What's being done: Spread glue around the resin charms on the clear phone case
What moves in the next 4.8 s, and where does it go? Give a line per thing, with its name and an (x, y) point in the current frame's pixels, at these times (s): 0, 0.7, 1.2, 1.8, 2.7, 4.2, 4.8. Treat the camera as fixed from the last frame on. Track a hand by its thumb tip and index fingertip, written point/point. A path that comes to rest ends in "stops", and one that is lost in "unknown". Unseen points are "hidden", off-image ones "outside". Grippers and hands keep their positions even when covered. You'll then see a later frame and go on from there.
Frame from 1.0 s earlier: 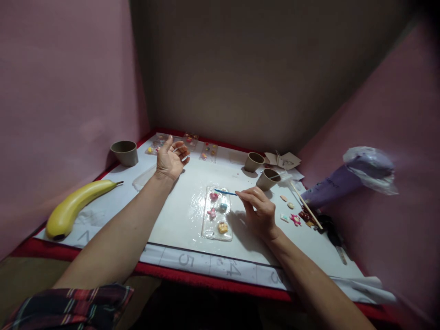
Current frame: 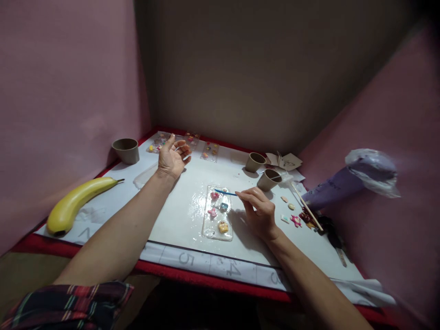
small blue plastic spatula: (227, 192) (234, 188) (236, 190) (235, 190) (239, 189) (246, 184) (240, 182)
left hand: (173, 132)/(182, 143) (178, 134)/(185, 144) (184, 134)/(190, 146) (191, 137)/(196, 149) (198, 140)/(202, 151) (191, 140)/(198, 149) (191, 140)/(197, 149)
right hand: (243, 198)/(234, 196) (249, 195)/(241, 191) (253, 195)/(242, 192) (252, 194)/(243, 192) (254, 195)/(245, 192) (261, 187)/(250, 180) (257, 185)/(244, 183)

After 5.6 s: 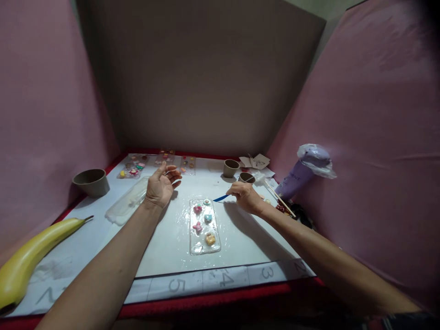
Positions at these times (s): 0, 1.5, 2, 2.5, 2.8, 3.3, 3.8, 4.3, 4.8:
small blue plastic spatula: (221, 198) (231, 226) (236, 209) (235, 231) (233, 242) (245, 225) (239, 241) (234, 252) (235, 232)
right hand: (236, 192)/(226, 197) (247, 216)/(236, 224) (252, 207)/(241, 209) (258, 228)/(241, 230) (255, 239)/(239, 242) (265, 226)/(252, 228) (266, 244)/(248, 245) (261, 256)/(241, 256) (256, 233)/(242, 235)

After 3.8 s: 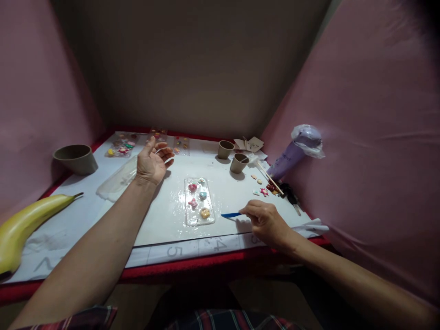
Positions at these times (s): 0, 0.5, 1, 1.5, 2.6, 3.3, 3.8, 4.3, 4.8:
small blue plastic spatula: (231, 214) (226, 224) (227, 206) (225, 216) (225, 230) (204, 185) (209, 179) stops
right hand: (255, 216)/(239, 218) (251, 226)/(232, 226) (247, 207)/(234, 209) (247, 216)/(231, 217) (245, 228)/(232, 231) (224, 184)/(213, 186) (224, 182)/(215, 180) stops

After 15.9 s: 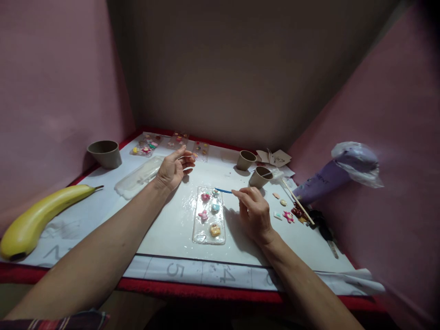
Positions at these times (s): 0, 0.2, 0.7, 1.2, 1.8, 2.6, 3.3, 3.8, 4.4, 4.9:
left hand: (185, 145)/(189, 155) (185, 145)/(189, 156) (186, 146)/(190, 156) (187, 146)/(191, 156) (188, 147)/(191, 156) (188, 147)/(191, 156) (189, 147)/(192, 157) (189, 147)/(192, 157) (190, 148)/(193, 157) (193, 151)/(195, 156)

